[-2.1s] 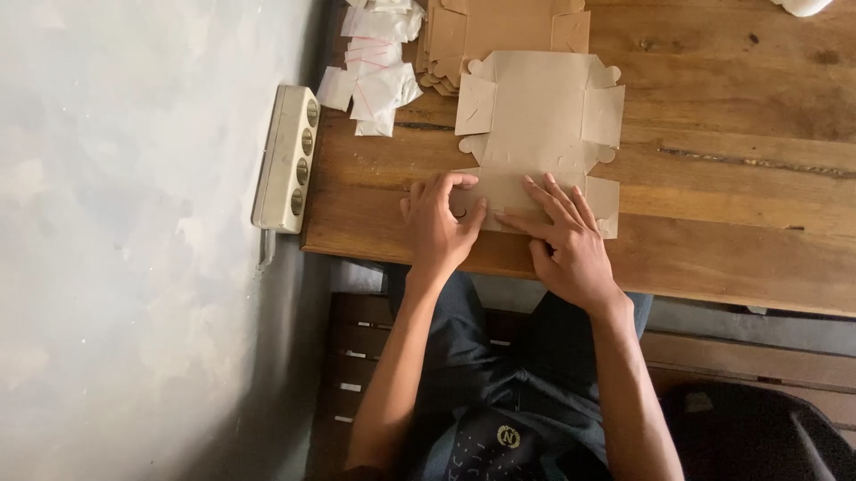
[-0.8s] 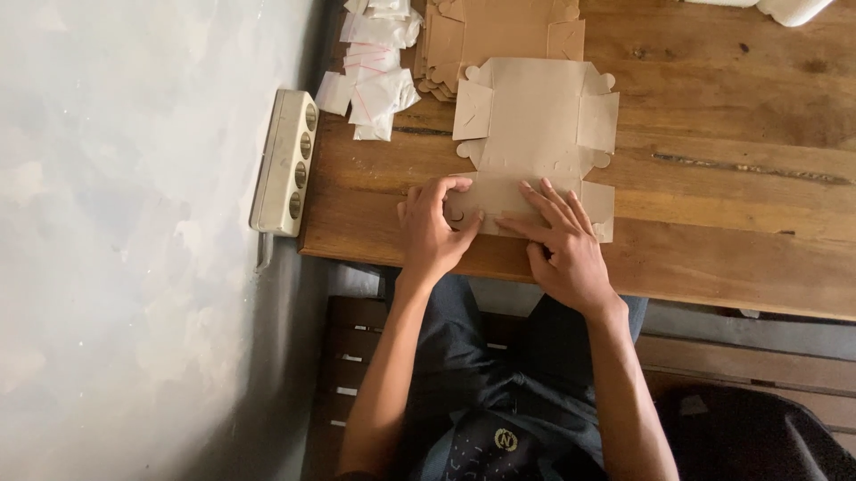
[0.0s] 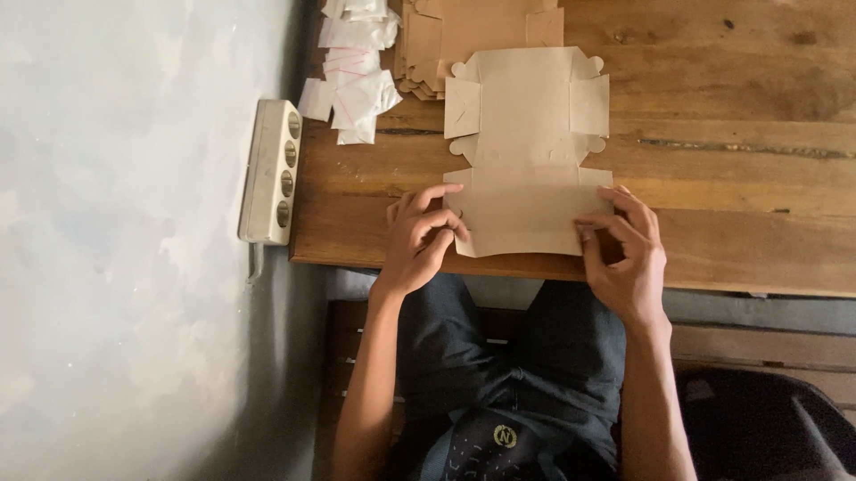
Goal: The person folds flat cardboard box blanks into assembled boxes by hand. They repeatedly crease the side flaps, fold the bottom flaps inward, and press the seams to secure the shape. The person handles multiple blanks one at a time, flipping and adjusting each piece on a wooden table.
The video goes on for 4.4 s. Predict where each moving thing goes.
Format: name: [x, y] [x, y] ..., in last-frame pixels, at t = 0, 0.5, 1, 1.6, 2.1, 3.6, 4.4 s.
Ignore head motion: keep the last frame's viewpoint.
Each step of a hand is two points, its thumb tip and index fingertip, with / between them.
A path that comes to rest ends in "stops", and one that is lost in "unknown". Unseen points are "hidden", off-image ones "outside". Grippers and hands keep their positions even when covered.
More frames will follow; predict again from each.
left hand: [450, 234]/[461, 239] [476, 239]/[475, 201] [533, 260]/[544, 210] [553, 256]/[550, 191] [549, 225]/[549, 182] [567, 280]/[546, 193] [574, 280]/[545, 193]
right hand: [586, 230]/[581, 219] [582, 233]/[618, 200] [598, 226]/[607, 203] [574, 232]/[569, 210] [582, 237]/[585, 210] [573, 233]/[611, 187] [570, 190]/[618, 144]

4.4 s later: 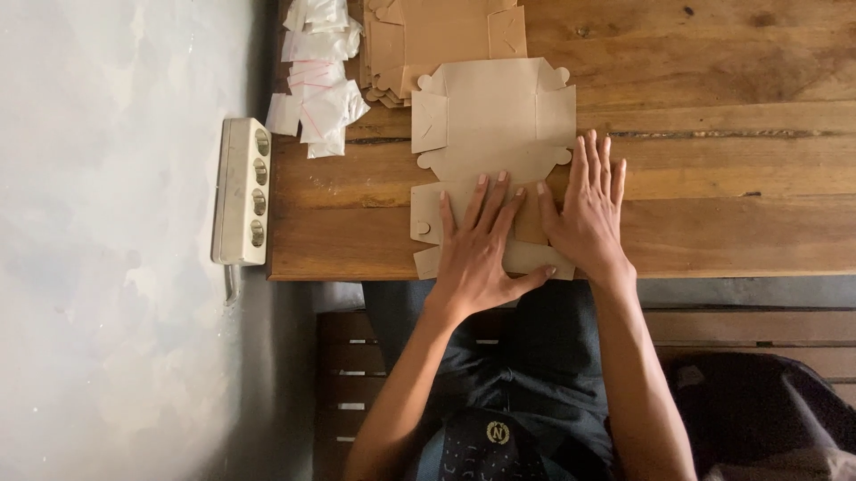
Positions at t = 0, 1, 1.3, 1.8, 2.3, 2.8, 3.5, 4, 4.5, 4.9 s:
right hand: [543, 186]/[586, 137] [541, 184]/[587, 133] [550, 227]/[588, 173] [545, 195]/[587, 143] [544, 208]/[587, 155] [543, 220]/[587, 165] [547, 229]/[581, 173] [543, 210]/[580, 156] [544, 197]/[579, 145] [547, 231]/[580, 176]

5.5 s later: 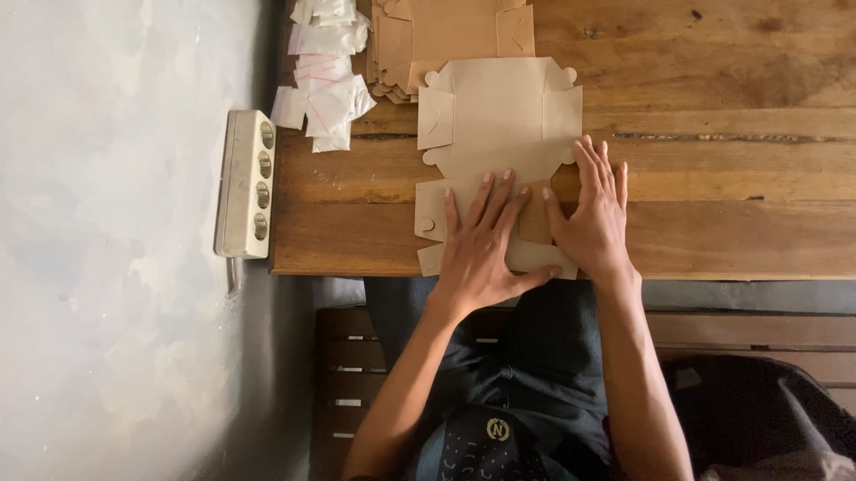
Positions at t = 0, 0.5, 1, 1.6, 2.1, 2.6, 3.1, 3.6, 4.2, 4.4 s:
left hand: [557, 279]/[521, 193] [550, 276]/[521, 190] [557, 278]/[523, 192] [548, 276]/[523, 191] [513, 250]/[493, 192] [458, 249]/[437, 215] [443, 245]/[451, 219] [448, 237]/[436, 197] [448, 188]/[422, 150] [449, 183]/[420, 145]
right hand: [548, 192]/[580, 141] [551, 235]/[579, 181] [546, 186]/[577, 141] [551, 235]/[580, 182] [541, 197]/[567, 159] [537, 221]/[517, 199] [475, 231]/[510, 181] [476, 233]/[467, 199] stops

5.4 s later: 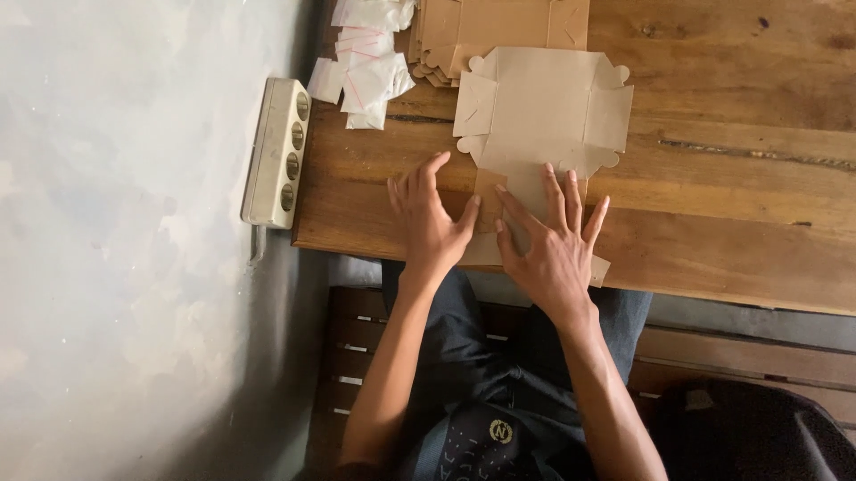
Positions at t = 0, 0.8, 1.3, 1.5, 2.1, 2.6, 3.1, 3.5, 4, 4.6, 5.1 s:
left hand: [477, 197]/[445, 152] [474, 223]/[446, 173] [480, 194]/[447, 145] [480, 176]/[447, 127] [475, 221]/[446, 169] [479, 193]/[443, 145] [476, 210]/[446, 159] [476, 210]/[443, 164] [480, 177]/[452, 137] [474, 220]/[447, 170] [478, 196]/[445, 148]

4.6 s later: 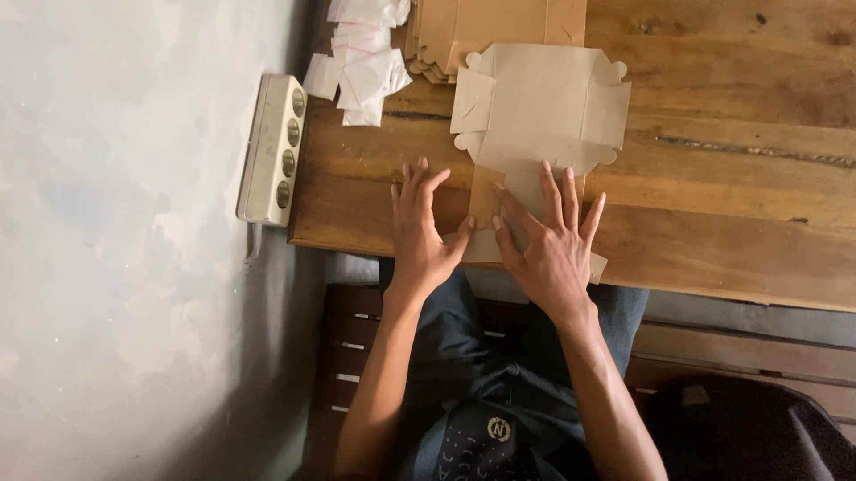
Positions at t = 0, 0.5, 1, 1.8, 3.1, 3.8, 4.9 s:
brown cardboard box blank: [534, 158] [532, 155] [532, 155] [532, 153] [520, 245] [519, 227] [515, 215]
left hand: [471, 219]/[444, 169] [475, 194]/[442, 146] [476, 185]/[452, 138] [471, 212]/[457, 163] [445, 224]/[453, 195] [532, 249]/[508, 177] [547, 195]/[552, 145]
right hand: [498, 225]/[497, 188] [496, 225]/[495, 189] [498, 225]/[495, 189] [544, 230]/[523, 189] [625, 225]/[607, 226] [587, 182]/[585, 171] [566, 194]/[568, 170]

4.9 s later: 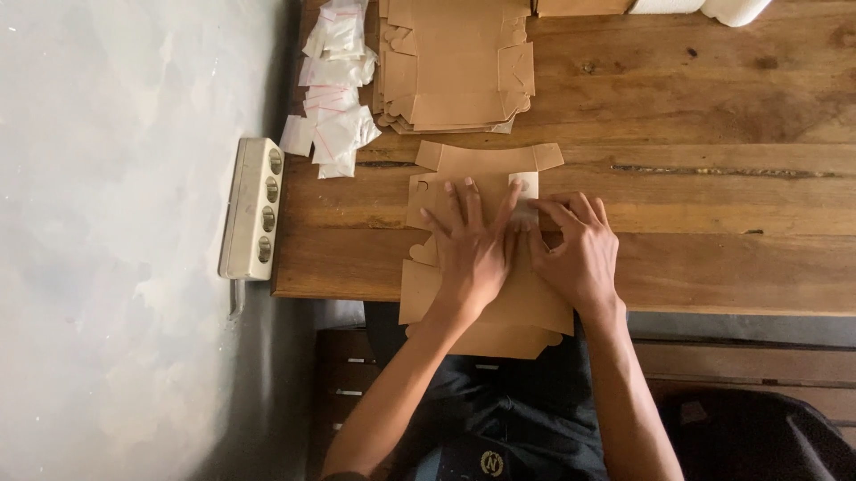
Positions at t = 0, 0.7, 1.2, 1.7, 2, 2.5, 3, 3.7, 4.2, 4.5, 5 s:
right hand: [534, 225]/[533, 203] [533, 209]/[575, 163] [538, 167]/[585, 132] [536, 220]/[577, 178] [535, 210]/[577, 169] [536, 174]/[579, 136] [535, 223]/[576, 176] [534, 181]/[579, 140] [536, 227]/[574, 179] [533, 213]/[574, 166] [535, 182]/[574, 138]

